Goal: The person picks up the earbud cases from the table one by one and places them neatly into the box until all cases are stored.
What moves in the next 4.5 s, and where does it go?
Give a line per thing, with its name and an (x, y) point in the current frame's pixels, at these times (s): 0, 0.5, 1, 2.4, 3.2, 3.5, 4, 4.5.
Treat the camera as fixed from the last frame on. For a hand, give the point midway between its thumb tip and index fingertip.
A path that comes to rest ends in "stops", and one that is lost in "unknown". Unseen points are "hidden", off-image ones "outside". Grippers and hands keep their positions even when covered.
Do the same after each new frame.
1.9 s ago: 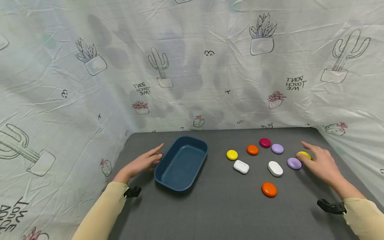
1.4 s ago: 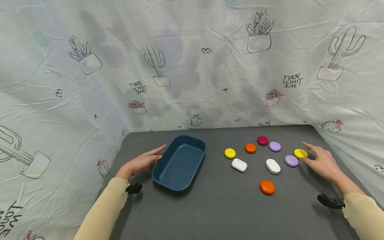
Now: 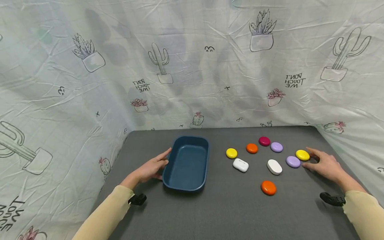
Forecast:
dark blue plastic box: (187, 163) (192, 163) (196, 164) stops
round yellow earbud case: (302, 155) (302, 155) (302, 155) (303, 155) (263, 135) (236, 137) (206, 147) (198, 159)
left hand: (167, 156) (171, 157) (175, 157) stops
right hand: (305, 157) (303, 155) (304, 155) (304, 155) (262, 136) (236, 138) (204, 149) (195, 161)

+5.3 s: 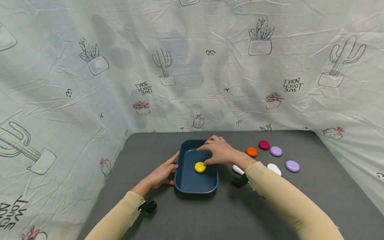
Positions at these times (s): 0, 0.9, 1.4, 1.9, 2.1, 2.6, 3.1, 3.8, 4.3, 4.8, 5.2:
round lavender earbud case: (292, 166) (292, 166) (292, 166) (292, 166) (292, 166) (292, 166) (292, 166) (291, 166) (292, 166) (291, 165) (285, 156)
right hand: (199, 158) (253, 147) (279, 148) (289, 157) (290, 160) (293, 165) (291, 166) (291, 166) (290, 167) (290, 166) (284, 156)

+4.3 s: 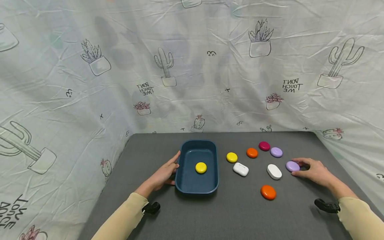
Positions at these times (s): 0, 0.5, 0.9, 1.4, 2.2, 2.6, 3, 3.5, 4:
round lavender earbud case: (293, 166) (293, 165) (286, 156) (258, 148) (219, 147) (203, 152) (194, 159) (190, 164) (190, 164)
right hand: (292, 168) (291, 167) (284, 157) (257, 150) (218, 149) (201, 154) (192, 161) (188, 163) (202, 152)

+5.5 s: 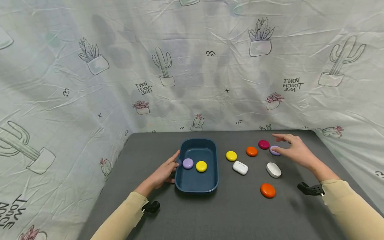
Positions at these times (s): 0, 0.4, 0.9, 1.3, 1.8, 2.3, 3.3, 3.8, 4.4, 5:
round lavender earbud case: (275, 151) (275, 151) (275, 151) (275, 151) (276, 151) (276, 150) (276, 150) (274, 141) (245, 140) (219, 146)
right hand: (272, 142) (279, 146) (279, 149) (279, 151) (277, 151) (276, 151) (276, 150) (272, 142) (244, 142) (218, 148)

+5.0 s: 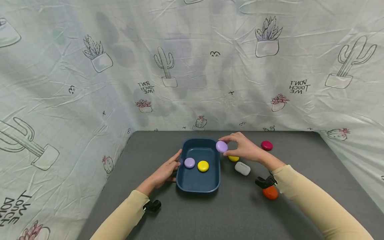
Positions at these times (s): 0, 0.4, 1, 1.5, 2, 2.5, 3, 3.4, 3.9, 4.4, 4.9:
round lavender earbud case: (221, 147) (206, 154) (195, 167) (193, 174) stops
right hand: (220, 149) (204, 156) (193, 169) (194, 167) (207, 158) (230, 148) (253, 145) (270, 158) (278, 166) (277, 170) (277, 174)

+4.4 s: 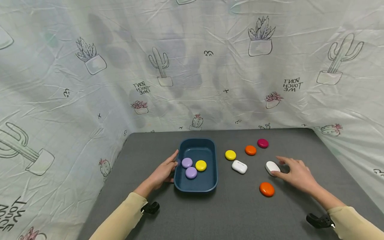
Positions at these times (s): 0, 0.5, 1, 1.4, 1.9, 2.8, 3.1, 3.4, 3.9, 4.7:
white oval earbud case: (272, 168) (273, 168) (273, 166) (273, 165) (273, 166) (263, 155) (249, 151) (234, 149) (215, 154) (206, 171)
right hand: (273, 165) (273, 170) (275, 168) (274, 168) (273, 169) (263, 158) (249, 154) (233, 152) (214, 157) (206, 174)

